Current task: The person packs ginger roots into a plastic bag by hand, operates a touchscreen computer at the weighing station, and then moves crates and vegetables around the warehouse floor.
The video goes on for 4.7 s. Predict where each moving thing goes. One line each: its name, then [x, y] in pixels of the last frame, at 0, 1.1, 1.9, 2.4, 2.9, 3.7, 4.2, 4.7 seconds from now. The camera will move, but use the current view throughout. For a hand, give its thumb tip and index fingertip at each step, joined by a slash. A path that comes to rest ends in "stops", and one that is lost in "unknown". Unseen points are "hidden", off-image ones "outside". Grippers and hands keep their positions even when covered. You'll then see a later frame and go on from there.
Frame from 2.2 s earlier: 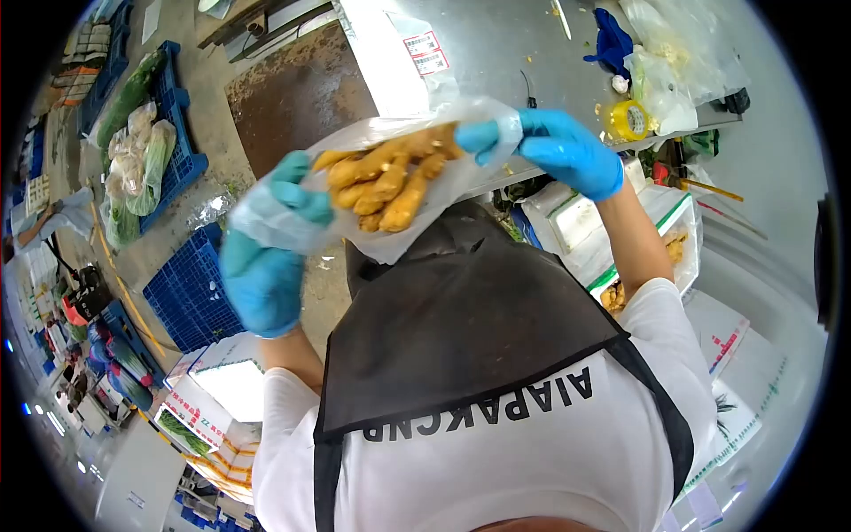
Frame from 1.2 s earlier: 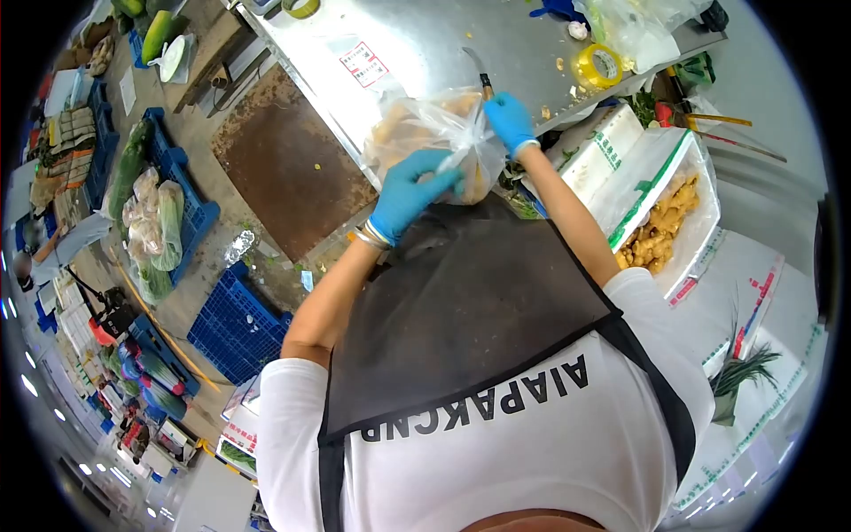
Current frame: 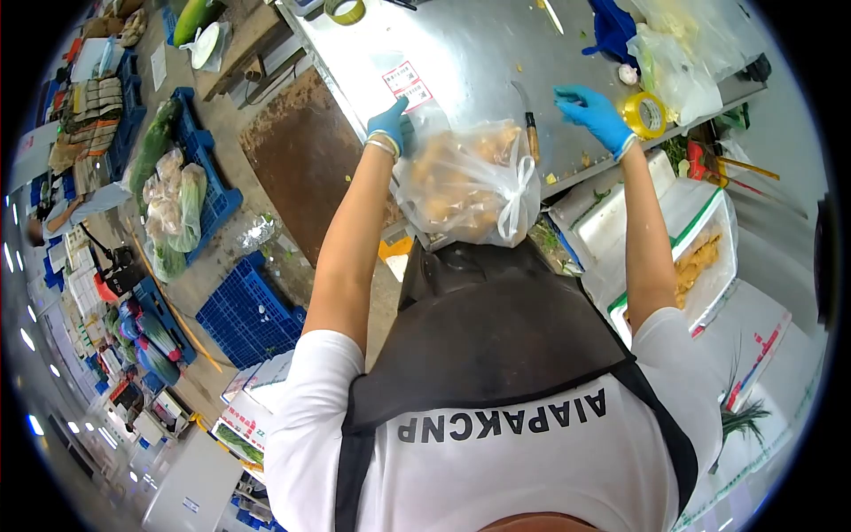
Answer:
clear plastic bag of ginger: [465, 182] [465, 182] [463, 184] [372, 241] [306, 217] [294, 229] [295, 224] [219, 281]
red and white sticker label: [414, 94] [441, 99] [418, 162] [391, 244] [321, 243] [315, 246] [312, 247] [223, 287]
white label backing strip: [414, 94] [430, 79] [429, 125] stops
left hand: [405, 102]/[406, 108] [427, 101]/[426, 90] [529, 210]/[535, 231] [279, 305]/[323, 313] [295, 239]/[309, 252] [260, 261]/[259, 265] [284, 241]/[272, 243] [193, 259]/[200, 269]
right hand: [562, 104]/[556, 92] [447, 63]/[447, 62] [488, 154]/[479, 143] [519, 115]/[506, 104] [429, 222]/[423, 209] [422, 252]/[423, 240] [386, 242]/[384, 230] [262, 280]/[264, 271]

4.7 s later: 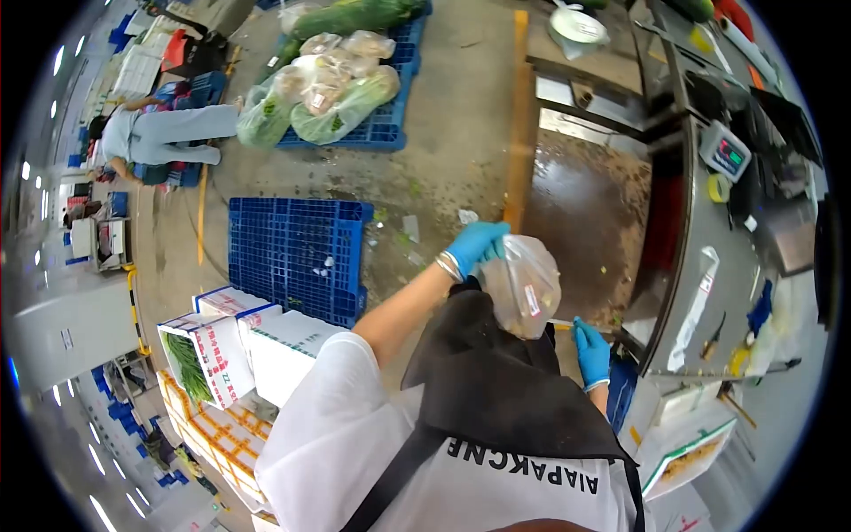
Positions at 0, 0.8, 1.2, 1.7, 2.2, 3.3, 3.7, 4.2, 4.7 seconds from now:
clear plastic bag with handles: hidden hidden hidden hidden [663, 382] [677, 441] [706, 424] [717, 464] [758, 367]
left hand: [505, 226]/[504, 245] [482, 186]/[479, 190] [664, 338]/[652, 330] [675, 345]/[654, 333] [675, 345]/[655, 334] [674, 437]/[672, 434] [711, 385]/[710, 382] [721, 427]/[734, 416] [763, 357]/[762, 347]
right hand: [580, 331]/[579, 321] [578, 388]/[577, 378] [624, 409]/[622, 404] [651, 385]/[654, 379] [648, 382]/[648, 379] [665, 457]/[664, 448] [695, 465]/[700, 460] [725, 481]/[724, 477] [682, 474]/[678, 475]

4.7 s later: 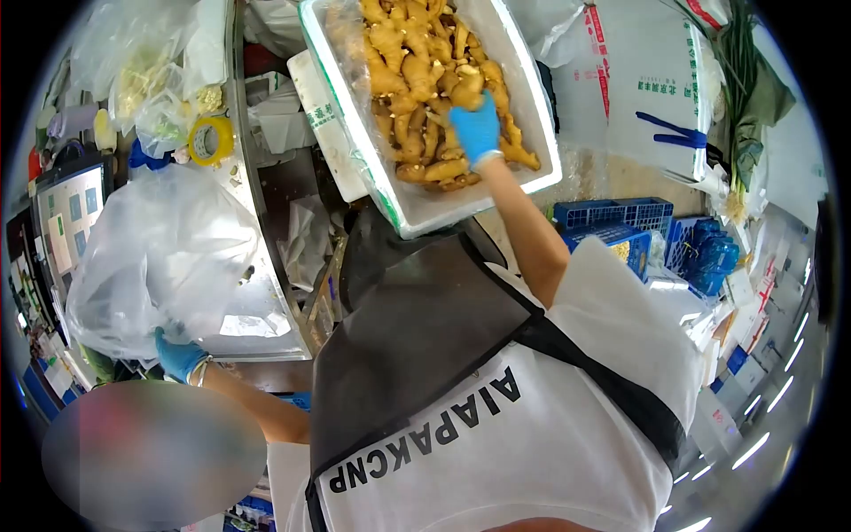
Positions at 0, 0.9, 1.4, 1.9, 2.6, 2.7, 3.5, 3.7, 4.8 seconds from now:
clear plastic bag with handles: [162, 259] [210, 248] [222, 243] [188, 286] [207, 242] [206, 245] [164, 294] stops
small ginger root: [465, 90] [204, 234] [204, 234] [204, 234] hidden hidden hidden hidden hidden
broad branching ginger root: [406, 56] [406, 56] [404, 67] [273, 233] [195, 246] stops
knobby ginger root: hidden hidden hidden hidden [490, 71] [498, 72] [259, 215] [294, 207] [326, 112]
left hand: [159, 328]/[159, 319] [205, 302]/[191, 295] [196, 301]/[191, 287] [190, 322]/[181, 307] [185, 313]/[180, 303] [181, 314]/[178, 304] [191, 326]/[164, 340] [252, 242]/[258, 238] [249, 266]/[195, 286]
right hand: [454, 108]/[472, 93] [261, 201]/[249, 192] [434, 86]/[430, 81] [271, 214]/[266, 220] [485, 84]/[503, 81] [496, 73]/[499, 73] [223, 224]/[225, 232] [248, 221]/[251, 219] [289, 114]/[292, 121]

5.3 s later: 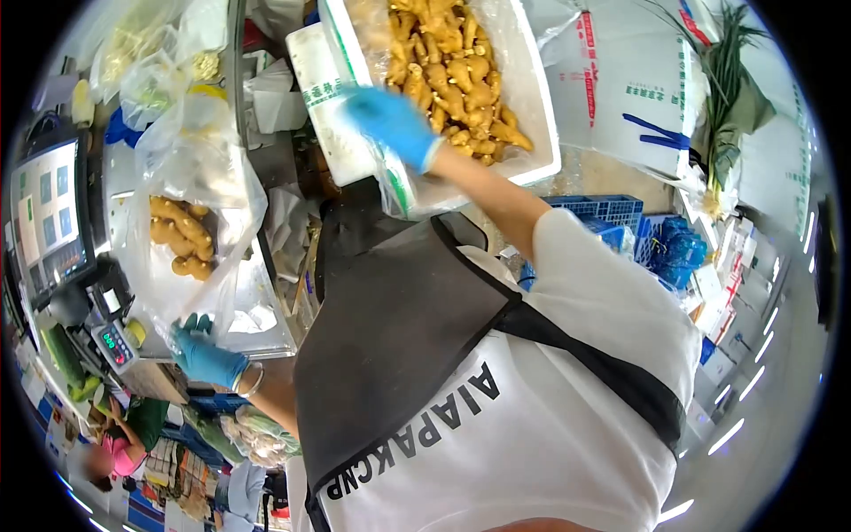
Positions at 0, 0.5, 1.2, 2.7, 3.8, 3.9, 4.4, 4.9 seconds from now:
clear plastic bag with handles: [193, 226] [195, 218] [197, 230] [197, 230] [192, 227] [190, 228] [184, 236] [188, 243]
large knobby ginger root: hidden [470, 73] [411, 143] [436, 173] [179, 241] [177, 253] [189, 265] [189, 265]
thick curved ginger root: hidden hidden hidden hidden hidden hidden outside [457, 96]
left hand: [174, 327]/[179, 320] [165, 322]/[167, 315] [323, 139]/[329, 148] [440, 117]/[437, 116] [162, 328]/[168, 314] [156, 336]/[160, 324] [162, 346]/[163, 340] [234, 187]/[238, 162]
right hand: [349, 118]/[350, 100] [474, 105]/[498, 72] [459, 140]/[426, 129] [476, 196]/[462, 188] [176, 246]/[176, 237] [188, 260]/[183, 228] [424, 35]/outside [520, 106]/[486, 113]

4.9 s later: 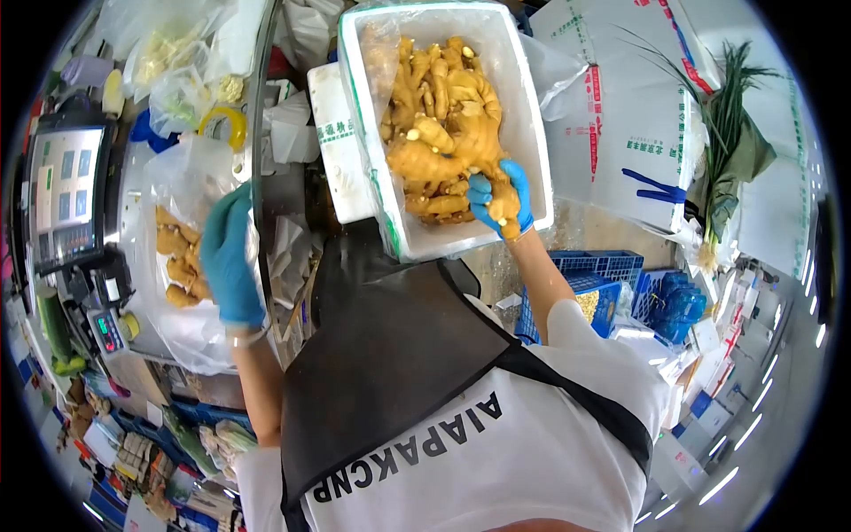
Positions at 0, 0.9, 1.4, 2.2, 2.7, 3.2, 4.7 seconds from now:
clear plastic bag with handles: [190, 246] [190, 246] [190, 246] [185, 259] [155, 289] [181, 282] [168, 278]
thick curved ginger root: [452, 149] [306, 188] [251, 222] [162, 277] [130, 347] [178, 285] [161, 250]
left hand: [240, 211]/[247, 189] [267, 193]/[285, 173] [223, 253]/[216, 234] [165, 367]/[167, 351] [119, 426]/[125, 420] [182, 427]/[182, 402] [136, 421]/[128, 403]
right hand: [509, 162]/[476, 167] [323, 262]/[293, 224] [294, 281]/[287, 259] [161, 252]/[144, 213] [49, 217]/[48, 244] [334, 87]/[327, 84] [322, 254]/[302, 256]

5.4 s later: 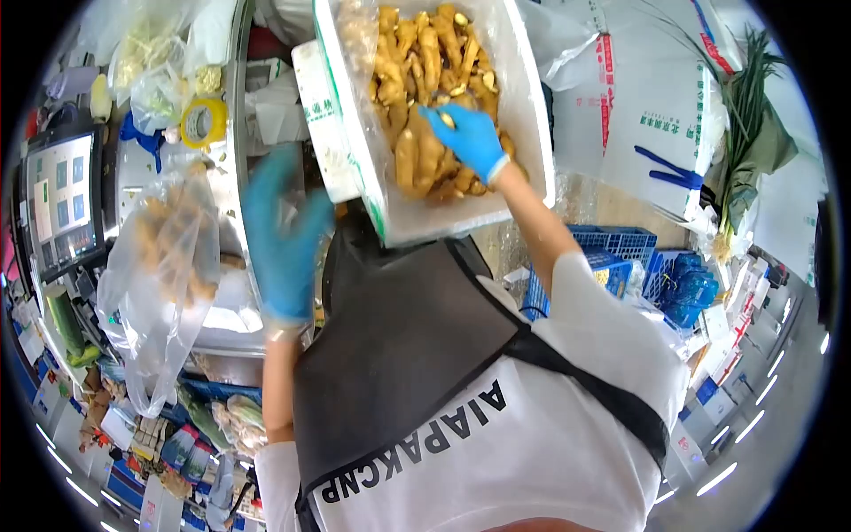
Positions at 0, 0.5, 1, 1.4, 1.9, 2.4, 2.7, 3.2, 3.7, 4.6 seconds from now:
clear plastic bag with handles: [162, 273] [162, 273] [162, 273] [162, 273] [162, 273] [162, 273] [162, 273] [162, 273] [162, 273] [158, 294]
large forked ginger root: [425, 153] [418, 148] [378, 137] [379, 149] [349, 168] [325, 207] [311, 210] [274, 262] [170, 449] [148, 316]
long branching ginger root: hidden hidden [444, 27] [443, 19] [454, 32] [451, 25] [497, 16] [324, 155] [148, 413] [126, 283]
left hand: [329, 202]/[287, 160] [414, 147]/[410, 139] [337, 136]/[352, 128] [346, 140]/[357, 132] [308, 165]/[326, 155] [284, 209]/[295, 191] [270, 214]/[285, 195] [242, 263]/[253, 223] [154, 466]/[140, 447] [144, 419]/[119, 415]
right hand: [431, 117]/[441, 123] [478, 113]/[482, 116] [439, 50]/[451, 45] [443, 38]/[452, 20] [455, 55]/[467, 42] [441, 44]/[460, 34] [494, 22]/[488, 1] [344, 176]/[324, 154] [170, 447]/[161, 415] [134, 301]/[141, 298]

